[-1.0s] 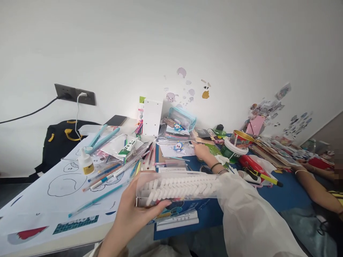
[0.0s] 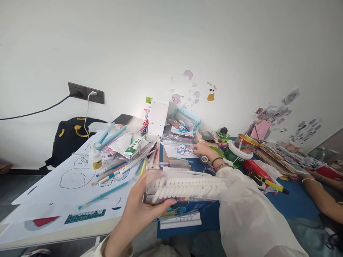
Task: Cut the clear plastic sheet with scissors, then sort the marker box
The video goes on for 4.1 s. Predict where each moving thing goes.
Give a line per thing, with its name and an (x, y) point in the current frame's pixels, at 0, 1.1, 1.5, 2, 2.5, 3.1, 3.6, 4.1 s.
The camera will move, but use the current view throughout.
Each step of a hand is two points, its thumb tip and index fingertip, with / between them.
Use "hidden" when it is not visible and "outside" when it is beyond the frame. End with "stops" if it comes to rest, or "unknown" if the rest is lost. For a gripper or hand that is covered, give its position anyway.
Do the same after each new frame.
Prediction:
clear and blue marker box: (183, 195) (187, 193) (179, 204) (179, 203) (182, 201) stops
white marker with light blue band: hidden (295, 162) (195, 173) (163, 161) (152, 167) (152, 179) hidden hidden
white marker with dark blue band: hidden (292, 170) (188, 185) (152, 174) (155, 169) (166, 165) (189, 160) (166, 167)
left hand: (171, 195)/(165, 176) (173, 189)/(162, 164) (175, 197)/(157, 159) (176, 196)/(159, 161) (175, 194)/(160, 167) (175, 196)/(158, 159) stops
right hand: (193, 152)/(193, 150) (276, 169)/(269, 183) (172, 205)/(163, 209) (154, 182)/(159, 183) (152, 176)/(151, 174) (161, 170)/(151, 161) (177, 173)/(166, 180) (152, 176)/(159, 179)

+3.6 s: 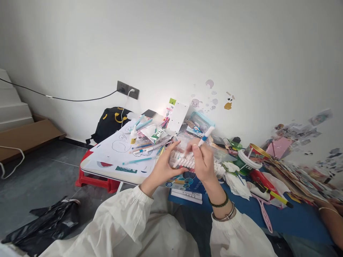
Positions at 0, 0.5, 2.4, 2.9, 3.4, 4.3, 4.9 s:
clear and blue marker box: (192, 172) (192, 172) hidden (200, 162) (190, 163) (194, 164) (195, 164)
white marker with dark blue band: (203, 141) (184, 146) hidden hidden hidden hidden hidden
white marker with orange and blue band: (145, 150) (145, 150) hidden hidden (186, 147) (183, 142) (176, 152)
right hand: (194, 147)/(185, 151) (175, 149)/(178, 154) unknown

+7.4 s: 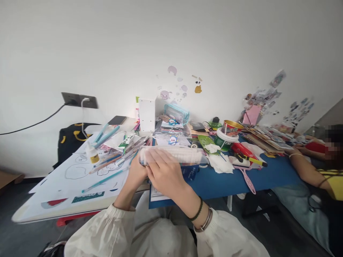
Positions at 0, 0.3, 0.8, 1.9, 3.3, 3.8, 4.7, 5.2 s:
clear and blue marker box: (174, 161) (173, 163) (173, 163) (168, 166) (172, 165) (172, 161) (170, 165) (172, 165)
left hand: (156, 162)/(154, 154) (161, 163)/(154, 156) (162, 163)/(155, 154) (163, 166)/(157, 155) (163, 164)/(157, 153) (159, 164)/(152, 152) (158, 169)/(153, 158) (159, 166)/(154, 158)
right hand: (151, 167)/(147, 153) (184, 164)/(179, 150) (190, 161)/(184, 152) (156, 121)/(159, 124) (182, 168)/(180, 163) (183, 166)/(186, 158) (181, 169)/(185, 160) (181, 169)/(187, 159)

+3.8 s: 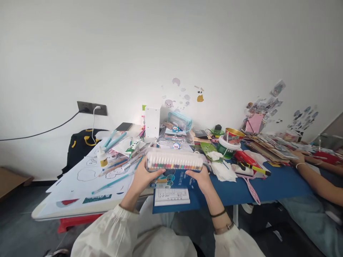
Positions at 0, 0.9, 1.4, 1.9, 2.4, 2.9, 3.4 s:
left hand: (163, 170)/(157, 158) (162, 174)/(157, 164) (163, 172)/(158, 164) (165, 173)/(160, 165) (133, 167)/(137, 166) (124, 170)/(127, 169) (129, 155)/(129, 156)

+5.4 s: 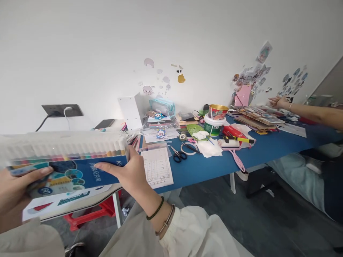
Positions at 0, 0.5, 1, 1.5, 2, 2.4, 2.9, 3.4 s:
clear and blue marker box: (70, 163) (167, 161) (181, 159) (188, 151) (186, 152) (170, 152) (152, 153) (144, 154)
right hand: (95, 166)/(111, 147) (178, 158)/(183, 148) (190, 159)/(201, 146) (191, 157)/(199, 151) (190, 158)/(197, 153) (183, 155)/(189, 147) (164, 147)/(157, 143) (153, 150)/(147, 152)

